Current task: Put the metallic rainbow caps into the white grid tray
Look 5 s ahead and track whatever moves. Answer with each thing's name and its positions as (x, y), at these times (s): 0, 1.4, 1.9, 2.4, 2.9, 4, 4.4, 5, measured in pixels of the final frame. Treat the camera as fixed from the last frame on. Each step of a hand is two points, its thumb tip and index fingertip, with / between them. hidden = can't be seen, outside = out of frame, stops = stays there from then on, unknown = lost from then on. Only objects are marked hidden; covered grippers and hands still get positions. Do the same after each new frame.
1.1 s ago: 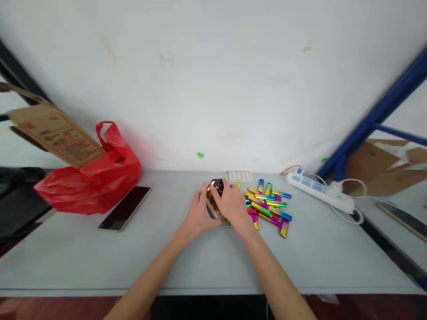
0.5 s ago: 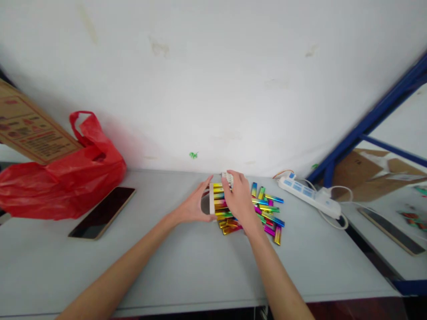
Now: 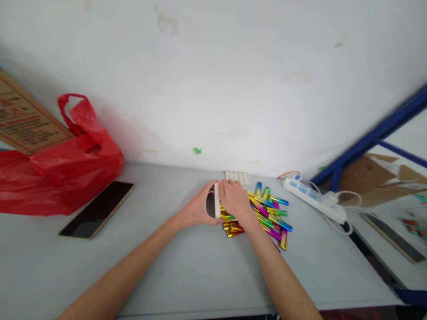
bunch of metallic rainbow caps: (225, 210) (228, 202) (229, 204) (225, 205) (226, 206) (226, 206) (221, 208) (216, 210)
left hand: (221, 220)/(220, 182) (222, 222)/(218, 181) (222, 225)/(218, 180) (222, 225)/(218, 182) (220, 226)/(216, 182) (220, 227)/(216, 182) (218, 226)/(214, 180) (208, 224)/(213, 185)
right hand: (219, 184)/(219, 187) (244, 192)/(242, 197) (220, 195)/(217, 192) (228, 195)/(229, 195) (239, 195)/(238, 193) (236, 199)/(240, 194) (216, 202)/(213, 192) (222, 202)/(222, 194)

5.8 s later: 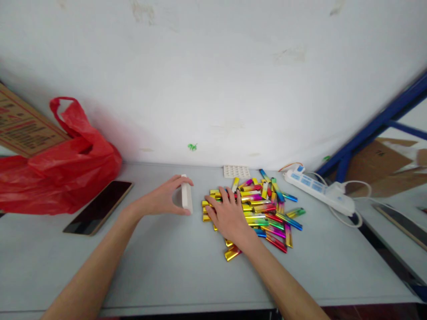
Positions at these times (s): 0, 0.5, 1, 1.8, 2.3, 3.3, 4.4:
white grid tray: (187, 195) (193, 180) (212, 169) stops
white grid tray: (237, 172) (237, 172) (237, 172) (240, 169) (166, 216) (190, 220) (211, 208)
blue and gold metallic cap: (264, 175) (264, 175) (264, 175) (264, 175) (264, 175) (262, 174) (246, 192)
left hand: (191, 211)/(193, 186) (191, 195)/(187, 178) (207, 175)/(204, 171) (231, 171)/(227, 173) (144, 241)/(155, 229) (172, 236)/(181, 202) (197, 219)/(205, 192)
right hand: (208, 206)/(206, 196) (220, 193)/(220, 185) (226, 192)/(229, 189) (227, 190)/(230, 188) (245, 180)/(244, 178) (255, 173)/(255, 172) (239, 187)/(241, 198)

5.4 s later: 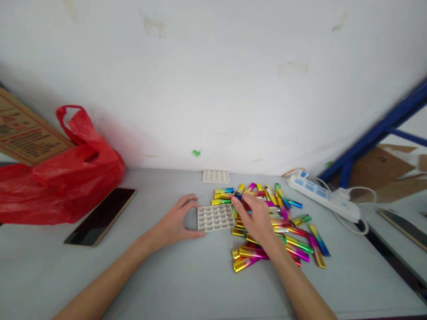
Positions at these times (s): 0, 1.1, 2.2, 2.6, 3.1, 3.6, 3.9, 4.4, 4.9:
blue and gold metallic cap: (240, 202) (198, 201) stops
red and gold metallic cap: hidden (233, 197) (233, 195) (235, 186) (234, 206) (232, 205) (234, 205) (235, 204) (216, 210)
right hand: (233, 198)/(237, 210) (194, 207)/(202, 203) (245, 201)/(243, 200) (243, 181)/(242, 178) (234, 190)/(229, 198) (222, 199)/(231, 214) (225, 200)/(231, 213) (225, 200)/(227, 209) (214, 204)/(217, 211)

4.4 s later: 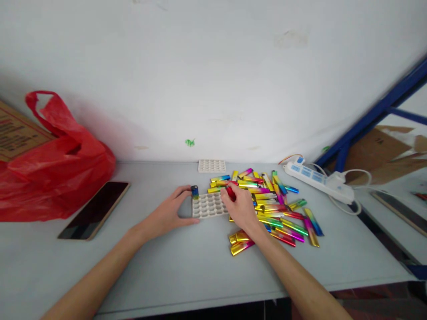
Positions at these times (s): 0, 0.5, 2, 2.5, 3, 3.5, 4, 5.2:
white grid tray: (209, 204) (208, 207) (212, 204) (212, 205) (212, 206) (208, 205) (208, 207) (200, 210)
red and gold metallic cap: (230, 193) (211, 199) (195, 196) stops
green and gold metallic cap: (292, 226) (292, 226) (282, 223) (278, 206) (219, 180) (222, 195) (223, 197) (200, 200)
right hand: (220, 189)/(223, 198) (209, 194)/(213, 200) (277, 223)/(273, 216) (275, 209)/(276, 202) (212, 176)/(214, 181) (213, 192)/(218, 204) (214, 191)/(217, 203) (194, 204)/(201, 204)

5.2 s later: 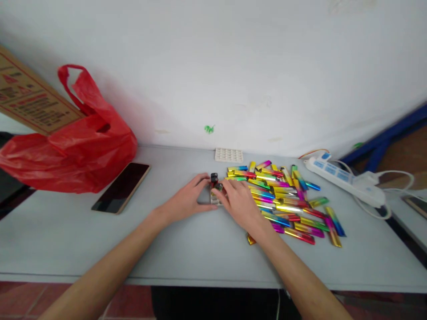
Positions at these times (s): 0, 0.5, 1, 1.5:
white grid tray: (217, 196) (228, 193) stops
right hand: (212, 191)/(217, 191) (269, 197)/(266, 197) (292, 211)/(288, 210) (295, 209)/(290, 207)

